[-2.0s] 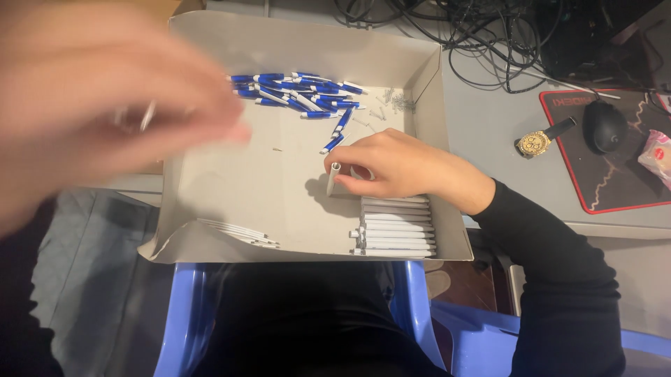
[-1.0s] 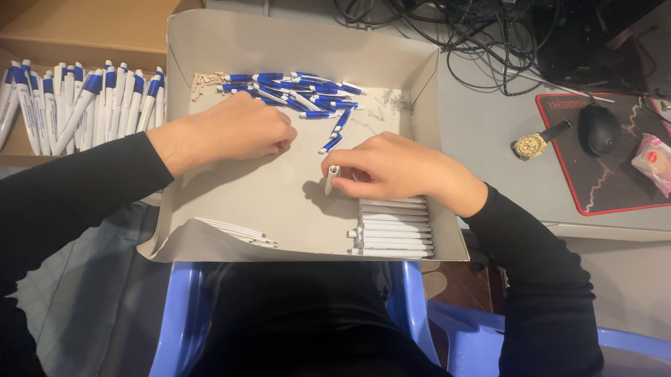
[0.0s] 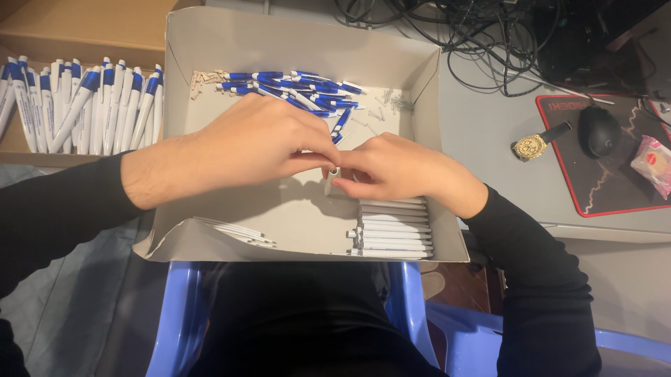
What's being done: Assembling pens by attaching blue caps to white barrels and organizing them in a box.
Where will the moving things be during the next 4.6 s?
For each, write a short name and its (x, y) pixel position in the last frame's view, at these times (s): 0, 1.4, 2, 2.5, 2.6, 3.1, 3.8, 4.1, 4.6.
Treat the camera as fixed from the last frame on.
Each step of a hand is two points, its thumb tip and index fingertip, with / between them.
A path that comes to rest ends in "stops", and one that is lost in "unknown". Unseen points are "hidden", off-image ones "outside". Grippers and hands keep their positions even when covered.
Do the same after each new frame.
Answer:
white pen barrel: (330, 182) (330, 182) (346, 142) (363, 154) (365, 157) (360, 162) (360, 165) (360, 166) (362, 152)
tiny beige pen clicker part: (335, 167) hidden hidden hidden hidden (362, 142) hidden hidden hidden
left hand: (325, 160)/(332, 167) (320, 173)/(323, 167) (305, 115)/(306, 120) (299, 147)/(296, 160) (320, 144)/(326, 148) (356, 132)/(355, 142) (358, 135)/(355, 144) (357, 138)/(353, 146) (354, 147)/(363, 132)
right hand: (341, 181)/(334, 181) (338, 182)/(333, 182) (347, 145)/(355, 154) (365, 152)/(383, 159) (375, 153)/(375, 158) (363, 162)/(377, 170) (363, 164)/(371, 170) (363, 164)/(373, 169) (370, 153)/(368, 157)

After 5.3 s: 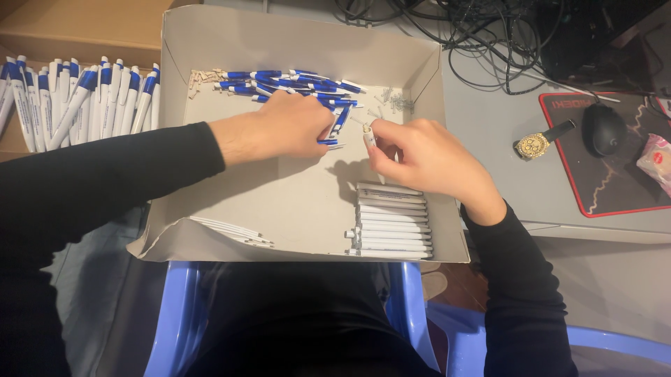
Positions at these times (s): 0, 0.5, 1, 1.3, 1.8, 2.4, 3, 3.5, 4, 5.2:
white pen barrel: (373, 151) (377, 146) (377, 149) (377, 151) (371, 159) (376, 159) (337, 175) (338, 175) (333, 174) (340, 178)
blue pen cap: (328, 141) (321, 146) (323, 149) (320, 148) (332, 157) (338, 154) hidden hidden (281, 174) hidden
left hand: (323, 145)/(315, 139) (307, 140)/(315, 150) (312, 141)/(323, 157) (308, 140)/(319, 155) (321, 151)/(329, 161) (346, 161)/(347, 165) (279, 166)/(286, 182) (293, 164)/(289, 184) (300, 181)/(298, 185) (301, 180)/(307, 195)
right hand: (374, 149)/(375, 157) (374, 145)/(361, 152) (371, 149)/(360, 156) (370, 151)/(360, 159) (364, 159)/(357, 165) (364, 167)/(365, 168) (384, 178)/(365, 177) (375, 181)/(368, 185) (375, 175)/(365, 180) (377, 168)/(378, 189)

